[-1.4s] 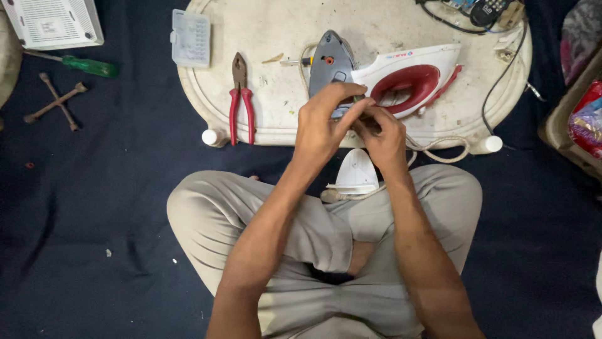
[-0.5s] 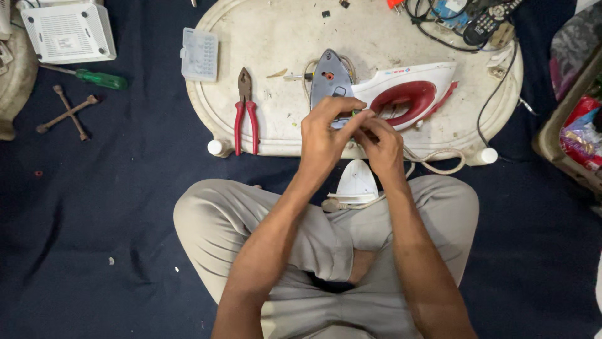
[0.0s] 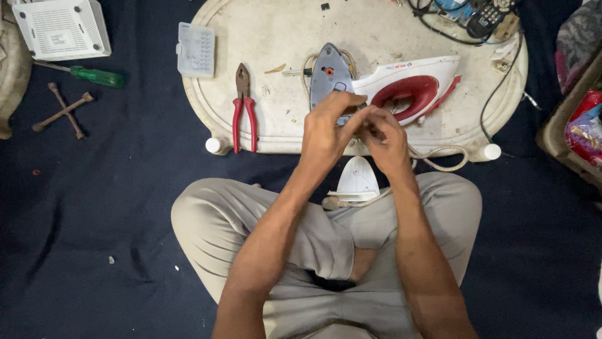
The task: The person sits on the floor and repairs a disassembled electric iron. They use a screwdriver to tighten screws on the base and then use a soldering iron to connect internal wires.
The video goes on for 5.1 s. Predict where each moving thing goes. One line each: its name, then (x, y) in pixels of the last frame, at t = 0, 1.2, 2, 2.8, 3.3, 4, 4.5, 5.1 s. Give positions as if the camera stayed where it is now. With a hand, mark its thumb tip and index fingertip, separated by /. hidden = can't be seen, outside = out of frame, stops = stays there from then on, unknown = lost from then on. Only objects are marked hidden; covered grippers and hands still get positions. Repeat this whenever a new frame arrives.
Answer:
light green screwdriver: (360, 108) (362, 114) (366, 114) (369, 106) (366, 114) (358, 120) (353, 117) (341, 118)
grey iron base plate: (330, 83) (330, 83) (330, 83) (333, 88) (326, 99) (326, 96) (329, 95) (326, 100)
left hand: (369, 110)/(361, 100) (370, 121)/(367, 103) (353, 113)/(354, 102) (339, 125)/(344, 108) (334, 133)/(335, 123) (369, 124)/(366, 107) (364, 118)/(354, 105) (358, 114)/(334, 115)
right hand: (361, 130)/(364, 114) (364, 126)/(365, 114) (359, 126)/(361, 113) (357, 119)/(361, 109) (353, 127)/(357, 117) (356, 137)/(360, 123) (370, 141)/(377, 128) (353, 143)/(352, 142)

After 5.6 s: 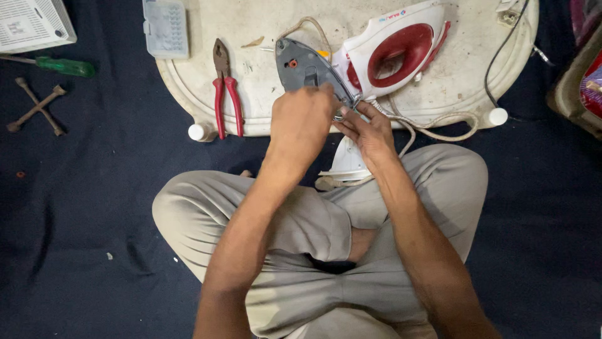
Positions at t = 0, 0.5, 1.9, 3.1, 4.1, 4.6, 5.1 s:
light green screwdriver: hidden hidden (330, 84) (329, 77) (342, 68) hidden hidden
left hand: (331, 103)/(324, 101) (342, 74)/(340, 59) (344, 78)/(337, 66) (335, 70)/(334, 52) (348, 70)/(345, 55) (323, 66)/(344, 96) (349, 40)/(350, 69)
right hand: (346, 111)/(345, 106) (356, 108)/(346, 104) (349, 116)/(348, 110) (351, 117)/(354, 121) (346, 122)/(345, 117) (347, 126)/(342, 119) (340, 120)/(340, 117)

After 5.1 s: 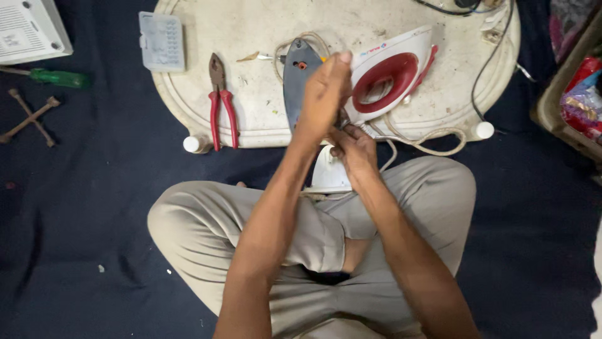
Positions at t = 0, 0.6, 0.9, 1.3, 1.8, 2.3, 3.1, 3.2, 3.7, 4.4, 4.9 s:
light green screwdriver: hidden (321, 90) (324, 90) (328, 90) (333, 90) (333, 87) (334, 82) (333, 91) hidden hidden (335, 84)
grey iron base plate: (301, 81) (295, 87) (293, 92) (298, 85) (295, 86) (295, 90) (301, 87) (298, 85) (293, 89) (295, 76) (296, 79)
left hand: (344, 56)/(345, 83) (331, 87)/(325, 72) (321, 80)/(331, 89) (328, 59)/(330, 94) (341, 92)/(332, 75) (319, 79)/(339, 99) (344, 73)/(342, 72) (345, 86)/(345, 78) (320, 89)/(326, 90) (319, 60)/(323, 91) (345, 85)/(335, 67)
right hand: (335, 131)/(335, 127) (336, 133)/(336, 127) (343, 133)/(335, 131) (330, 135)/(333, 128) (334, 134)/(334, 127) (339, 137)/(336, 134) (330, 130)/(330, 124) (333, 137)/(334, 123) (325, 146)/(339, 122) (327, 134)/(330, 131) (331, 133)/(329, 126)

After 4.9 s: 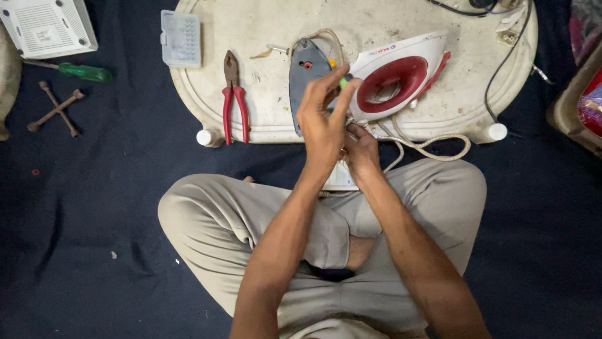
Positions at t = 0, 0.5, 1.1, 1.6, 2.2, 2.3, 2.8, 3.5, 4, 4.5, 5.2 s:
light green screwdriver: (344, 83) hidden hidden (315, 87) (325, 85) (327, 85) (336, 84) hidden hidden hidden hidden
left hand: (355, 83)/(345, 66) (347, 82)/(357, 96) (325, 58)/(334, 77) (320, 78)/(323, 76) (330, 63)/(340, 93) (333, 65)/(341, 96) (346, 76)/(346, 68) (331, 71)/(343, 90) (342, 67)/(348, 94) (346, 74)/(348, 85) (327, 85)/(327, 81)

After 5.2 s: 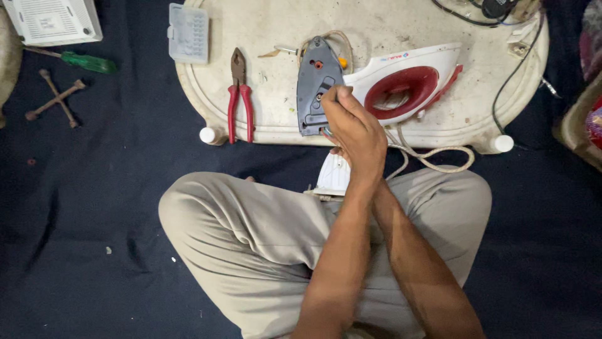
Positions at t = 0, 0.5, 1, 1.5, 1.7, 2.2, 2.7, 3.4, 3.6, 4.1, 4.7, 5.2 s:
light green screwdriver: hidden hidden hidden hidden hidden hidden (352, 88) (335, 89) hidden hidden hidden hidden
left hand: (345, 90)/(345, 86) (345, 73)/(354, 88) (353, 77)/(358, 92) (341, 88)/(341, 82) (345, 85)/(351, 89) (347, 70)/(358, 94) (364, 78)/(360, 81) (344, 82)/(332, 79) (338, 72)/(345, 82) (339, 73)/(350, 90) (353, 71)/(359, 97) (330, 80)/(338, 80)

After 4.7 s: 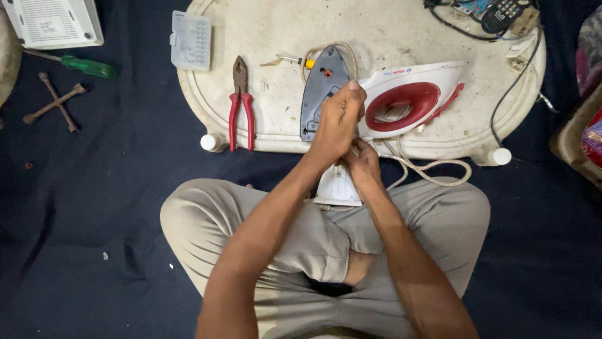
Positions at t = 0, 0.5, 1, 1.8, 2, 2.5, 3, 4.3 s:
light green screwdriver: hidden hidden hidden hidden hidden (337, 97) hidden (355, 114)
left hand: (355, 85)/(360, 109) (333, 93)/(340, 93) (349, 86)/(358, 97) (356, 81)/(361, 108) (355, 85)/(360, 104) (347, 94)/(337, 84) (338, 87)/(344, 93) (370, 118)/(364, 111)

